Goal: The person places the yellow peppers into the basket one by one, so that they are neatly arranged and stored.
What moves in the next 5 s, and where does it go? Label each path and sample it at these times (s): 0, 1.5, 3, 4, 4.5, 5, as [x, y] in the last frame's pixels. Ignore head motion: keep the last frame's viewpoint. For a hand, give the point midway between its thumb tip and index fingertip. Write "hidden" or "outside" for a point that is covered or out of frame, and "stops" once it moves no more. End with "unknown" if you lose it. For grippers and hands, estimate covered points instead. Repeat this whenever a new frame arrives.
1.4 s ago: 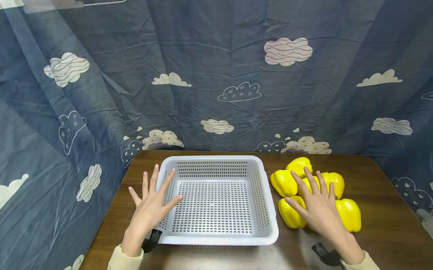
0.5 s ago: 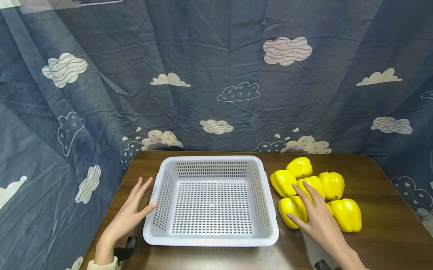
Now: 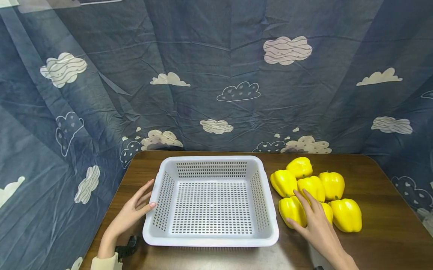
yellow bell pepper: [292, 212] [290, 210] [261, 178] [223, 173] [208, 174] [197, 174]
left hand: [161, 190] [167, 187] stops
right hand: [295, 203] [296, 208] [267, 176] [230, 171] [216, 170] [205, 171]

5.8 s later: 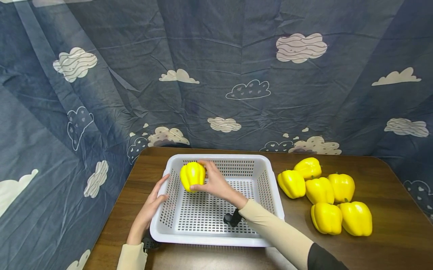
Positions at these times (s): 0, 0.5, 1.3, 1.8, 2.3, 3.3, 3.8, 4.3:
yellow bell pepper: [193, 176] [190, 180] [188, 183] stops
right hand: [201, 173] [197, 176] [195, 179] [196, 179] [197, 178] [206, 167] [225, 158] [251, 156]

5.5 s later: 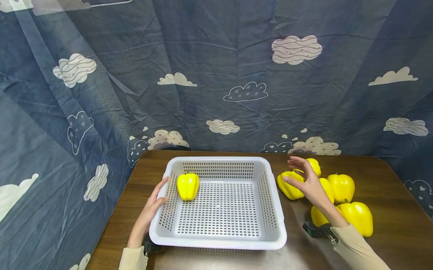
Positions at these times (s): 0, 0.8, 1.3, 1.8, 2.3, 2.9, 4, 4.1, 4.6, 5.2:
yellow bell pepper: [290, 185] [290, 185] [288, 185] [285, 184] [286, 182] [289, 175] [272, 167] [269, 166] [257, 166] [239, 165]
right hand: [293, 166] [297, 174] [294, 180] [291, 182] [292, 180] [298, 170] [285, 164] [283, 164] [272, 162] [253, 163]

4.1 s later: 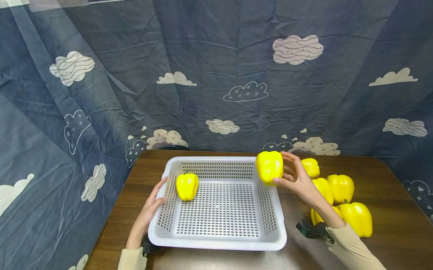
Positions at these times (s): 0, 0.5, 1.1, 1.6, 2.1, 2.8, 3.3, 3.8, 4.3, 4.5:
yellow bell pepper: [269, 167] [258, 166] [239, 166] [225, 164] [215, 168] [208, 175] [206, 180] [205, 184] stops
right hand: [283, 164] [272, 163] [253, 163] [238, 162] [227, 165] [220, 170] [217, 174] [215, 180] stops

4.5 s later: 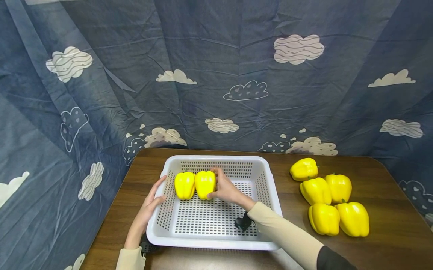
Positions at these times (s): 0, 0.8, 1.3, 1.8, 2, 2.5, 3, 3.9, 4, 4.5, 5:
right hand: [215, 182] [218, 176] [223, 171] [237, 167] [242, 166] [259, 166] [275, 169] [301, 182] [304, 184] [316, 196] [324, 205]

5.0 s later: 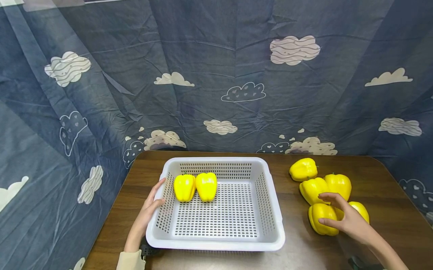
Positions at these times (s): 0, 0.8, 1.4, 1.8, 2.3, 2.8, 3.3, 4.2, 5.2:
yellow bell pepper: [323, 219] [322, 220] [318, 216] [307, 204] [298, 195] [293, 187] [278, 181] [251, 177] [233, 174]
right hand: [323, 205] [322, 217] [320, 212] [310, 200] [305, 190] [299, 183] [286, 178] [261, 173] [243, 171]

